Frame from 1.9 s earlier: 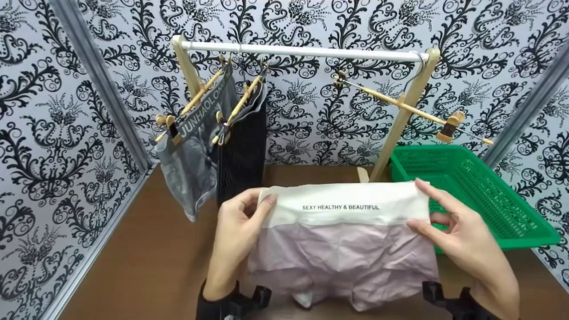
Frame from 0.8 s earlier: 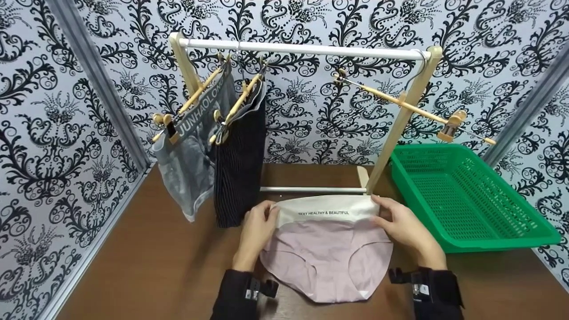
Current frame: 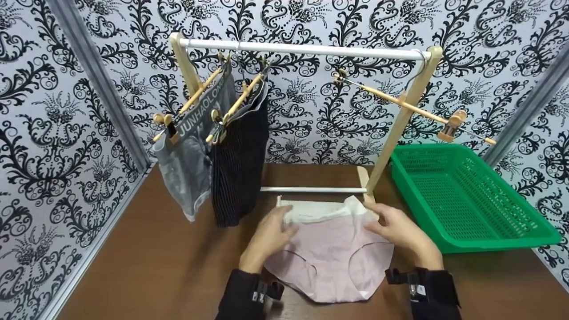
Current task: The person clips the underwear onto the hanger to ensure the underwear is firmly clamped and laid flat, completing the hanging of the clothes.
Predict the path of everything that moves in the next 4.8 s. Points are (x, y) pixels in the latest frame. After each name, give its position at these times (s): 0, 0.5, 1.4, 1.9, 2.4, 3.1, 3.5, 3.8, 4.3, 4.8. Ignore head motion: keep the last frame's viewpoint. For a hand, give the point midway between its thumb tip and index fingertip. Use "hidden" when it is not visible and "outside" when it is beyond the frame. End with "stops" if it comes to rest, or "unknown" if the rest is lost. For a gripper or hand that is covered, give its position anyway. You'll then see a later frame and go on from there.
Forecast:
pink underwear with white waistband: (327, 248) (328, 249) (327, 258) (323, 260) (353, 284) stops
left hand: (296, 219) (306, 247) (297, 260) (296, 265) (306, 253) (347, 202) (379, 145) (389, 124) (409, 106) (405, 100)
right hand: (366, 217) (361, 246) (360, 248) (352, 255) (371, 209) (453, 161) (466, 140) (474, 133) (454, 130) (447, 135)

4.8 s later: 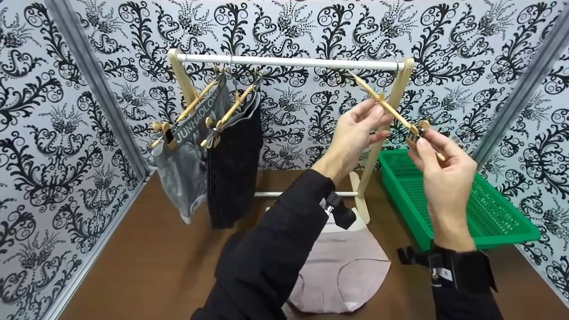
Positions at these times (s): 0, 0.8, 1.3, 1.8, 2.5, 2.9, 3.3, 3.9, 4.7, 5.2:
wooden clip hanger: (384, 104) (359, 134) (349, 164) (329, 189) (319, 198) (314, 198) (313, 201) (312, 204) stops
left hand: (383, 106) (339, 128) (277, 154) (270, 178) (269, 195) (268, 197) (268, 201) (270, 205) stops
right hand: (422, 137) (409, 161) (397, 185) (378, 199) (369, 198) (359, 199) (355, 200) (355, 201) (353, 205) (347, 207)

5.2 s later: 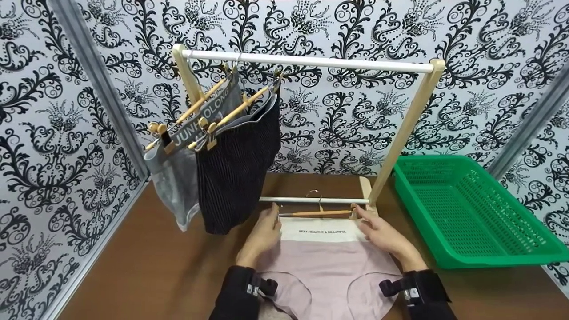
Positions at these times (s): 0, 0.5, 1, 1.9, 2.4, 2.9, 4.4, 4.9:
pink underwear with white waistband: (326, 267) (326, 267) (326, 267) (326, 267) (326, 267) (326, 267) (310, 267) (309, 267)
left hand: (279, 215) (281, 215) (287, 221) (285, 229) (279, 224) stops
right hand: (358, 216) (358, 219) (364, 223) (360, 232) (326, 221) (287, 212) (286, 218) (284, 217)

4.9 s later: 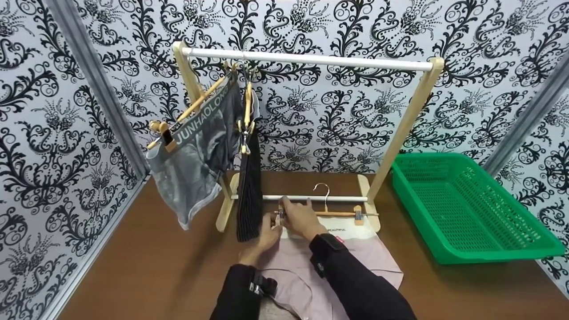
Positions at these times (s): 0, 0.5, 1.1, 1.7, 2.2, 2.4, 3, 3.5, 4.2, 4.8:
pink underwear with white waistband: (309, 265) (313, 265) (317, 266) (318, 266) (318, 265) (318, 265) (317, 264) (317, 264) (320, 265) (324, 264)
wooden clip hanger: (326, 213) (326, 214) (333, 214) (333, 214) (338, 214) (339, 214) (341, 214) (339, 215) (345, 216) (323, 214)
right hand: (283, 215) (282, 216) (281, 215) (281, 210) (284, 206) (284, 206) (283, 209) (281, 211) (289, 206) (348, 217)

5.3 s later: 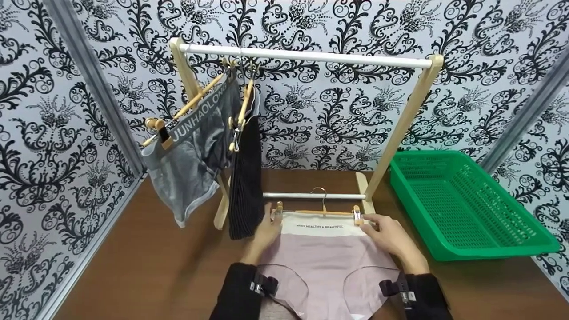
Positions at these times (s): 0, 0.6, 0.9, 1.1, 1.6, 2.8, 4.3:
left hand: (277, 210) (305, 223) (320, 234) (328, 241) (348, 245) (353, 220) (358, 209)
right hand: (364, 223) (373, 230) (373, 234) (372, 234) (370, 231) (362, 232) (363, 208)

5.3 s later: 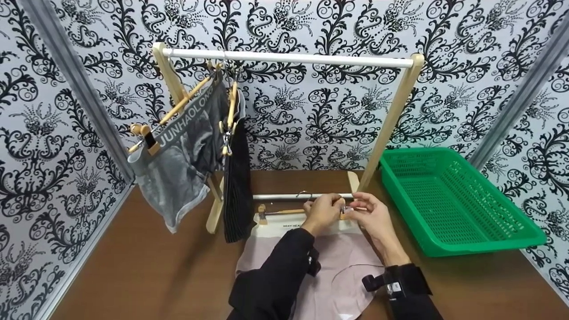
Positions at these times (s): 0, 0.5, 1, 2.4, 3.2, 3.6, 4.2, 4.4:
left hand: (346, 204) (346, 209) (344, 209) (343, 197) (344, 203) (337, 205) (319, 209) (315, 212)
right hand: (352, 207) (353, 209) (352, 209) (359, 203) (360, 206) (352, 211) (347, 217) (346, 222)

